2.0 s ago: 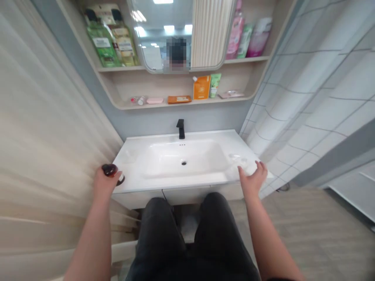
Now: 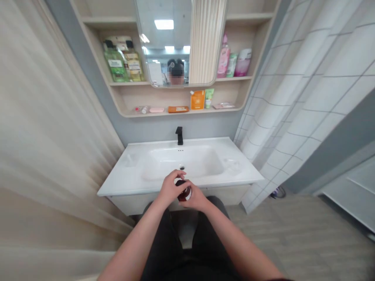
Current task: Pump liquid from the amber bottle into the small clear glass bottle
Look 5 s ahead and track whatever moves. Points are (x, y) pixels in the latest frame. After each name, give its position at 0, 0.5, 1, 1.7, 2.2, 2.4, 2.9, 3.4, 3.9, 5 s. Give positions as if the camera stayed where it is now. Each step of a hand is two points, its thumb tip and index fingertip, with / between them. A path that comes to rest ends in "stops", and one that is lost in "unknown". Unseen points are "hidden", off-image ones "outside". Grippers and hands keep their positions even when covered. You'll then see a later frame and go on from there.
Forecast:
amber bottle: (184, 191) (185, 191) (193, 182) (190, 181) (181, 182) (170, 173) (159, 165) (162, 160) (168, 164) (166, 165)
small black bottle cap: (181, 184) (176, 178) (125, 176) stops
small clear glass bottle: (234, 166) (234, 166) (234, 166) (234, 166) (234, 166) (234, 166) (236, 167) (184, 161) (181, 165) (181, 166)
left hand: (186, 184)/(186, 176) (178, 179)/(177, 175) (129, 176)/(127, 175) (165, 179)/(161, 171) (187, 185)/(181, 176) (177, 176)/(170, 168) (165, 166)/(157, 160) (168, 164)/(161, 157) (172, 169)/(167, 161) (168, 168)/(169, 159)
right hand: (180, 204)/(180, 183) (181, 204)/(182, 184) (188, 192)/(191, 175) (184, 191)/(190, 173) (186, 194)/(190, 171) (218, 174)/(222, 170) (226, 168)/(237, 163) (181, 166)/(185, 157) (179, 171)/(180, 160) (179, 173)/(179, 161)

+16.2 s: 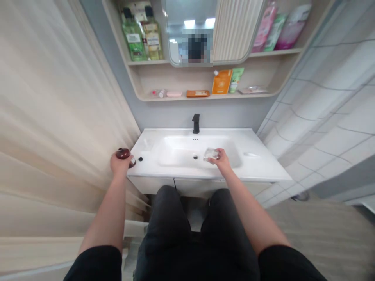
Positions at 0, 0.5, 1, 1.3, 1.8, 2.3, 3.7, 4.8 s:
small clear glass bottle: (212, 155) (218, 157) (242, 163) (270, 170) (271, 170) (208, 170) (200, 180) (202, 178)
white pump head with tube: (250, 155) (250, 155) (250, 155) (250, 155) (240, 152) (194, 153) (195, 174) (196, 172)
left hand: (133, 156)/(122, 153) (136, 156)/(120, 151) (193, 158)/(192, 155) (243, 157)/(244, 151) (237, 154)/(239, 150) (197, 154)/(195, 154) (200, 175)/(200, 169) (199, 174)/(201, 166)
right hand: (208, 158)/(216, 151) (215, 159)/(223, 153) (236, 167)/(245, 160) (265, 174)/(275, 167) (265, 174)/(276, 167) (204, 177)/(211, 164) (193, 187)/(200, 172) (194, 184)/(201, 170)

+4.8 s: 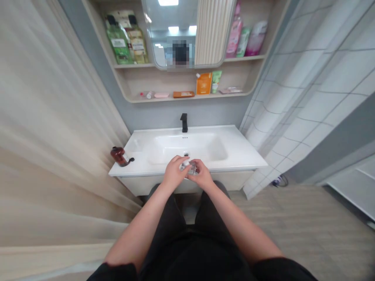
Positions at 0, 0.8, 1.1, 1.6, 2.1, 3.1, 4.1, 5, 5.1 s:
left hand: (188, 166)/(190, 158) (187, 168)/(187, 154) (188, 167)/(186, 155) (186, 167)/(184, 152) (187, 167)/(187, 152) (189, 167)/(187, 153) (191, 168)/(186, 154) (190, 168)/(187, 162) (190, 168)/(187, 162)

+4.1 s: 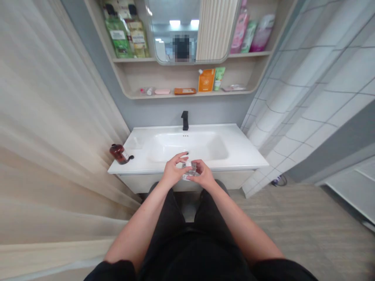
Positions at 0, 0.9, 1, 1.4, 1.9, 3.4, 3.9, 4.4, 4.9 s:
small clear glass bottle: (190, 172) (191, 170) (191, 170) (191, 163) (205, 153) (237, 140) stops
white pump head with tube: (188, 165) (189, 163) (188, 163) (188, 157) (205, 148) (240, 135) stops
translucent plastic pump bottle: (138, 142) (138, 142) (138, 142) (138, 142) (138, 142) (143, 136) (143, 140) (186, 152) (186, 152)
left hand: (192, 167)/(187, 153) (190, 167)/(188, 161) (190, 167)/(188, 161) (189, 162)/(188, 155) (181, 155)/(180, 148) (145, 135)/(144, 132) (145, 138)/(144, 137) (184, 149)/(185, 144) (186, 149)/(184, 146)
right hand: (186, 178)/(191, 164) (186, 176)/(192, 162) (186, 175)/(192, 162) (186, 169)/(191, 157) (202, 156)/(209, 149) (200, 154)/(200, 152) (200, 154)/(200, 153) (184, 160)/(185, 146) (187, 159)/(186, 150)

